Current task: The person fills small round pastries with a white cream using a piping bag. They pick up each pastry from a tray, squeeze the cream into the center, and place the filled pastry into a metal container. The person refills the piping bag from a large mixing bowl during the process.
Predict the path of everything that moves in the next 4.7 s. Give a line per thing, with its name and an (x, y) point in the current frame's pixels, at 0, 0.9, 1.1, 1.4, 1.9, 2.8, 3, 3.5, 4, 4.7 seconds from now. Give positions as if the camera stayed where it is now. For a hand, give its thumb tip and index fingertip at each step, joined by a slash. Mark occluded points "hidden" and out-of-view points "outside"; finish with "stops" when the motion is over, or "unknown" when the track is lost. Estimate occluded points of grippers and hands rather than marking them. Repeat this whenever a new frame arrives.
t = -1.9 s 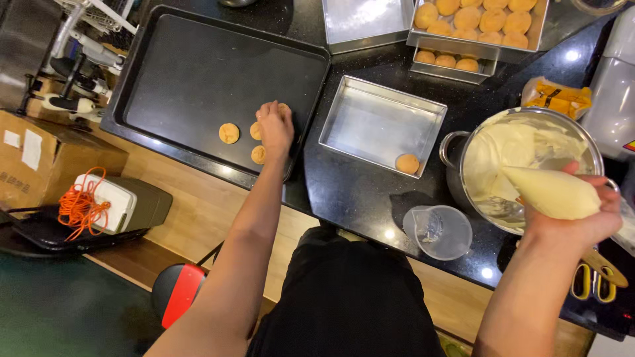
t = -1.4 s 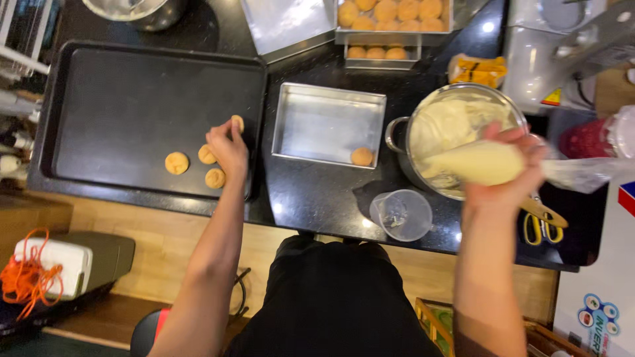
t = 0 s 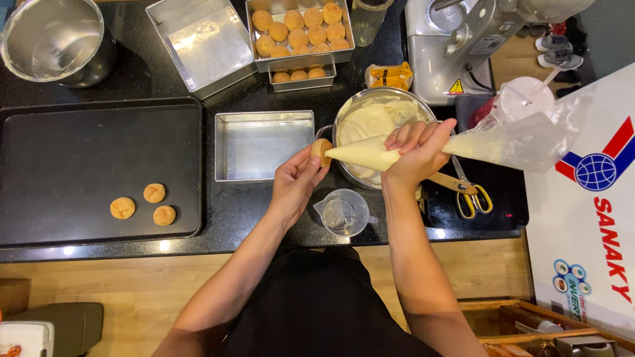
cream-filled piping bag: (417, 149) (424, 156) (429, 158) (434, 166) (457, 178) (457, 154) (447, 128) (383, 105) (422, 140) (451, 187)
small round golden pastry: (321, 152) (327, 153) (331, 153) (334, 154) (300, 150) (307, 157) stops
left hand: (315, 158)/(321, 143) (322, 158)/(327, 144) (327, 159)/(330, 144) (328, 156)/(334, 145) (304, 152)/(298, 140) (308, 146)/(299, 142) (328, 118)/(321, 104) (411, 94)/(420, 110) (361, 127)/(347, 85) (161, 197)/(154, 195)
right hand: (455, 121)/(423, 149) (452, 126)/(427, 155) (465, 137)/(433, 161) (470, 149)/(439, 164) (497, 165)/(464, 179) (481, 125)/(452, 151) (429, 117)/(414, 128) (386, 123)/(385, 112) (437, 127)/(425, 131) (479, 179)/(439, 178)

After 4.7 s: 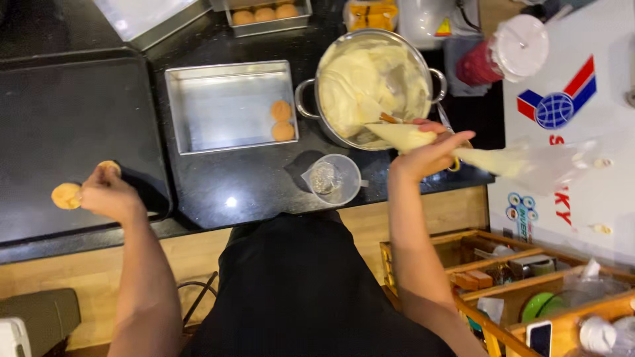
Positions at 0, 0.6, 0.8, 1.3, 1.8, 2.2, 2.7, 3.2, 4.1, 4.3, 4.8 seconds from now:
cream-filled piping bag: (442, 147) (478, 165) (460, 141) (446, 129) (441, 126) (440, 126) (440, 130) (433, 132) (444, 135) (416, 103) (361, 82)
small round golden pastry: (108, 170) (303, 107) (344, 113) (344, 117) (344, 116) (344, 118) (343, 119) (337, 119) (275, 86) stops
left hand: (110, 172)/(100, 170) (292, 121)/(288, 98) (328, 117)/(338, 103) (331, 124)/(337, 106) (333, 123)/(340, 106) (334, 125)/(342, 108) (333, 126)/(339, 109) (327, 122)/(335, 109) (258, 96)/(243, 79) (154, 136)/(141, 129) (120, 189)/(112, 192)
right hand: (471, 137)/(429, 137) (522, 160)/(476, 163) (503, 127)/(457, 139) (484, 101)/(443, 128) (476, 97)/(438, 126) (469, 94)/(435, 125) (471, 100)/(438, 130) (466, 111)/(436, 131) (481, 120)/(458, 133) (455, 87)/(438, 109) (382, 49)/(363, 79)

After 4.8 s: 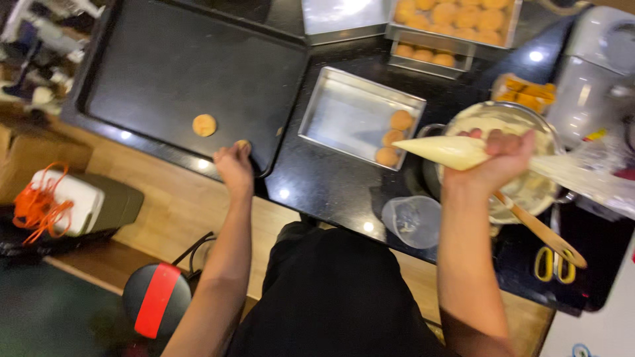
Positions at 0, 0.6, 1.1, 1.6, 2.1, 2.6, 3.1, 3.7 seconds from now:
cream-filled piping bag: (501, 158) (512, 183) (549, 210) (538, 203) (537, 205) (532, 211) (546, 225) (565, 192)
small round golden pastry: (242, 148) (392, 151) (438, 168) (435, 172) (436, 173) (437, 175) (374, 142) hidden
left hand: (245, 148)/(239, 147) (379, 150)/(387, 138) (427, 167)/(438, 155) (428, 173)/(437, 162) (428, 174)/(437, 160) (430, 171)/(439, 158) (378, 141)/(379, 132) (466, 172)/(475, 141)
right hand: (539, 139)/(506, 156) (567, 165)/(521, 181) (607, 186)/(544, 204) (580, 176)/(533, 200) (575, 177)/(534, 198) (581, 191)/(534, 205) (597, 218)/(555, 226) (552, 178)/(540, 183)

